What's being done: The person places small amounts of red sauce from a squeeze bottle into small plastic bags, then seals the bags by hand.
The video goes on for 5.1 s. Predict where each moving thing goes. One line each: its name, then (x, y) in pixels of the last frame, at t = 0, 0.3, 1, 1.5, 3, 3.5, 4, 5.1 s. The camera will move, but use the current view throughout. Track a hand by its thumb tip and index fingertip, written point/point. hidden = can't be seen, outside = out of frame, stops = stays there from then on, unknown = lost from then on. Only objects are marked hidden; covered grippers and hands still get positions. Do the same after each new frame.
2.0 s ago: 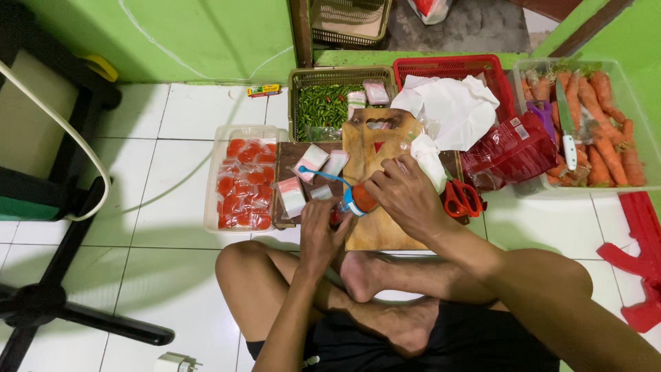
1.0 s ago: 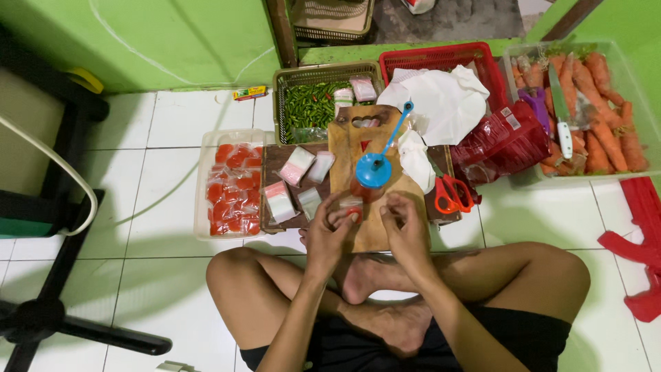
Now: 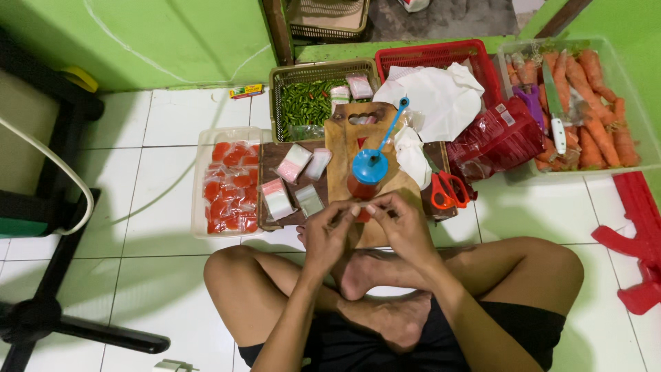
red sauce squeeze bottle with blue cap: (368, 174) (368, 174) (368, 174) (368, 174) (368, 174) (368, 174) (368, 174) (352, 187)
small clear plastic bag: (362, 213) (359, 215) (313, 209) hidden hidden hidden hidden hidden
small clear plastic bag: hidden hidden hidden (309, 200) (360, 217) (362, 217) (355, 216) (324, 207)
left hand: (359, 208)/(362, 205) (357, 215)/(361, 210) (293, 205)/(295, 190) (276, 210)/(284, 203) (361, 221)/(355, 219) (367, 227)/(361, 208) (361, 226)/(357, 203) (343, 212)/(326, 195)
right hand: (371, 207)/(369, 205) (362, 211)/(364, 206) (328, 200)/(324, 196) (315, 207)/(311, 198) (364, 222)/(367, 218) (366, 217)/(374, 214) (355, 217)/(354, 211) (364, 174)/(356, 170)

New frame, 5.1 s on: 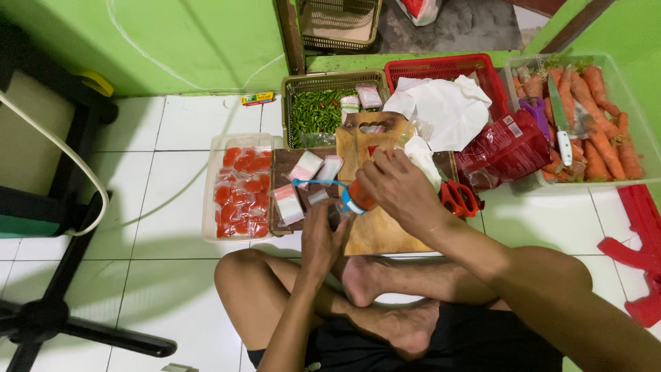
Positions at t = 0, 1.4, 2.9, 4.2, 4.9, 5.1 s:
red sauce squeeze bottle with blue cap: (365, 192) (362, 200) (382, 176) stops
small clear plastic bag: (336, 212) (335, 218) (373, 217) (365, 218) hidden hidden
left hand: (354, 217)/(338, 200) (350, 221)/(337, 202) (372, 225)/(362, 202) (357, 214)/(362, 210) (284, 214)/(291, 207) (300, 211)/(307, 206)
right hand: (377, 179)/(369, 176) (375, 183)/(374, 192) (385, 204)/(382, 203) (368, 216)/(375, 212) (316, 192)/(311, 188) (329, 210)/(328, 208)

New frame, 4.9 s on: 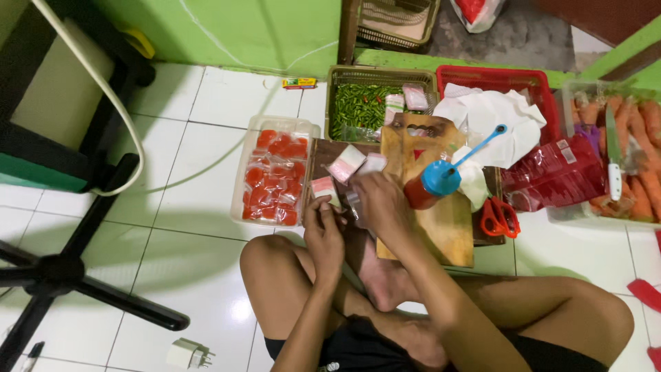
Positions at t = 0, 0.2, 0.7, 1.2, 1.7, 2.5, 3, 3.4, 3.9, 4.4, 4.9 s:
red sauce squeeze bottle with blue cap: (433, 184) (433, 184) (433, 184) (433, 184) (433, 184) (433, 184) (433, 184) (416, 184) (407, 193) (404, 203) (405, 203)
small clear plastic bag: (353, 200) (356, 199) (393, 214) (417, 221) (418, 225) (414, 225) (390, 212) (368, 210) (369, 213) (367, 218) (367, 219)
left hand: (322, 206)/(329, 199) (337, 205)/(344, 200) (392, 217)/(392, 216) (419, 228)/(415, 217) (411, 226)/(400, 229) (416, 238)/(415, 213) (394, 219)/(384, 205) (378, 216)/(365, 198) (384, 218)/(368, 200) stops
right hand: (355, 188)/(350, 183) (365, 208)/(364, 207) (400, 219)/(396, 211) (414, 229)/(415, 223) (422, 226)/(430, 229) (418, 233)/(414, 231) (416, 209)/(450, 189) (411, 208)/(420, 170) (423, 181)/(414, 174) (410, 188)/(407, 190) (412, 186)/(411, 194)

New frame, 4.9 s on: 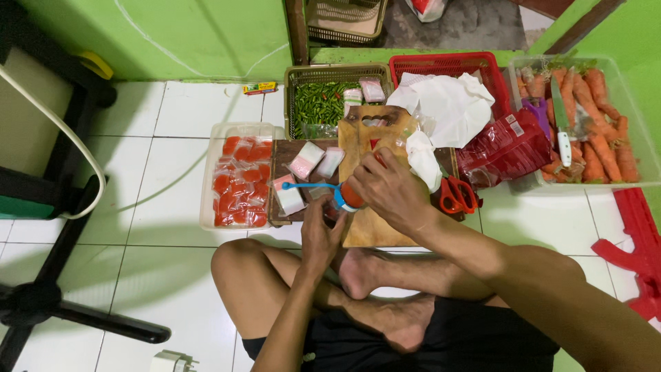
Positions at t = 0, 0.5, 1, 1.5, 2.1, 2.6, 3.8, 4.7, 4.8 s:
red sauce squeeze bottle with blue cap: (357, 190) (361, 186) (381, 168) stops
small clear plastic bag: (332, 212) (329, 208) (335, 198) (369, 207) (371, 210) (361, 206) hidden hidden hidden
small clear plastic bag: (322, 190) (322, 190) (322, 190) (322, 190) (322, 190) (322, 190) (319, 197) (370, 208) (373, 207)
left hand: (347, 213)/(331, 196) (343, 207)/(325, 192) (341, 200)/(325, 188) (372, 214)/(356, 187) (367, 208)/(368, 204) (357, 203)/(362, 199) (316, 192)/(316, 192) (366, 207)/(359, 191) (378, 213)/(371, 200)
right hand: (365, 174)/(365, 182) (374, 171)/(370, 173) (363, 185)/(385, 172) (378, 197)/(376, 194) (376, 207)/(378, 200) (363, 203)/(368, 199) (324, 196)/(318, 189) (372, 214)/(374, 207) (379, 213)/(376, 208)

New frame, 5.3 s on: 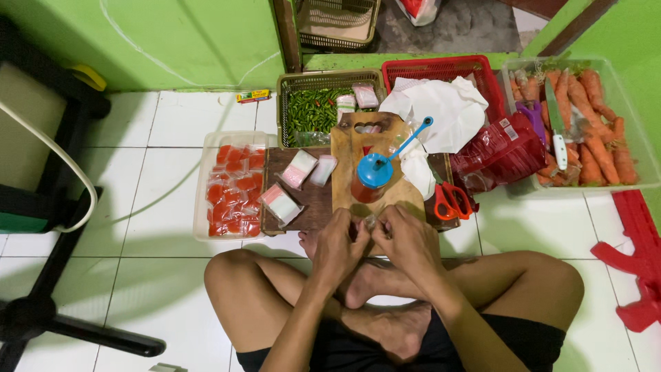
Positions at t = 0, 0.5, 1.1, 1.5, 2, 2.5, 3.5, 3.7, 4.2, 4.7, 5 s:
red sauce squeeze bottle with blue cap: (372, 177) (372, 177) (372, 177) (370, 180) (372, 178) (359, 189) (356, 194) (356, 194) (366, 175) stops
small clear plastic bag: (370, 222) (366, 221) (351, 210) (339, 205) (338, 204) (334, 211) (330, 216) (330, 217) (319, 206) (357, 216) (371, 219)
left hand: (364, 225)/(358, 226) (370, 232)/(361, 214) (359, 216)/(346, 200) (345, 209)/(333, 193) (349, 210)/(334, 194) (350, 214)/(335, 195) (347, 217)/(330, 200) (346, 218)/(330, 202) (326, 208)/(312, 198) (359, 222)/(343, 199) (369, 215)/(369, 208)
right hand: (373, 224)/(383, 225) (374, 222)/(380, 207) (376, 208)/(391, 198) (362, 202)/(378, 168) (384, 165)/(376, 162) (373, 175)/(363, 174) (367, 178)/(361, 179) (368, 179)/(360, 179) (356, 205)/(376, 166) (375, 204)/(374, 201) (375, 215)/(376, 211)

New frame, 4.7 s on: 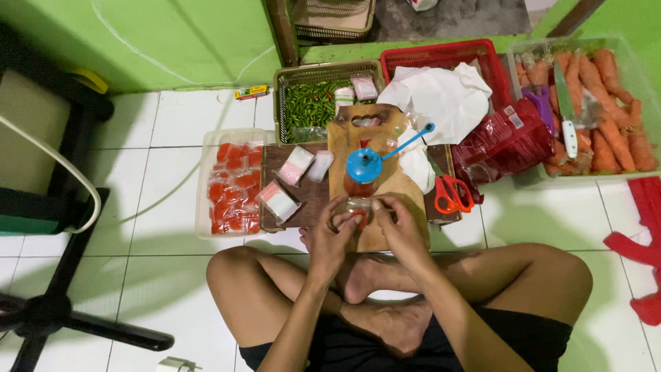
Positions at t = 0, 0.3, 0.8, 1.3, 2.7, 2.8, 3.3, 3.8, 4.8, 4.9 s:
small clear plastic bag: (356, 212) (370, 215) (362, 212) (330, 214) hidden hidden hidden hidden hidden hidden
small clear plastic bag: hidden hidden hidden hidden (308, 190) (309, 194) (349, 206) (346, 205) (366, 217) (365, 218)
left hand: (358, 218)/(342, 195) (367, 211)/(367, 204) (361, 212)/(365, 209) (324, 211)/(331, 209) (297, 203)/(303, 199) (304, 198)/(309, 197) (350, 201)/(345, 198) (343, 205)/(339, 203) (370, 221)/(365, 213) (366, 219)/(364, 219)
right hand: (374, 200)/(373, 197) (374, 211)/(375, 207) (366, 214)/(367, 207) (340, 212)/(338, 207) (314, 194)/(310, 194) (313, 206)/(310, 207) (357, 207)/(359, 193) (375, 207)/(376, 195) (373, 213)/(369, 218) (374, 213)/(370, 219)

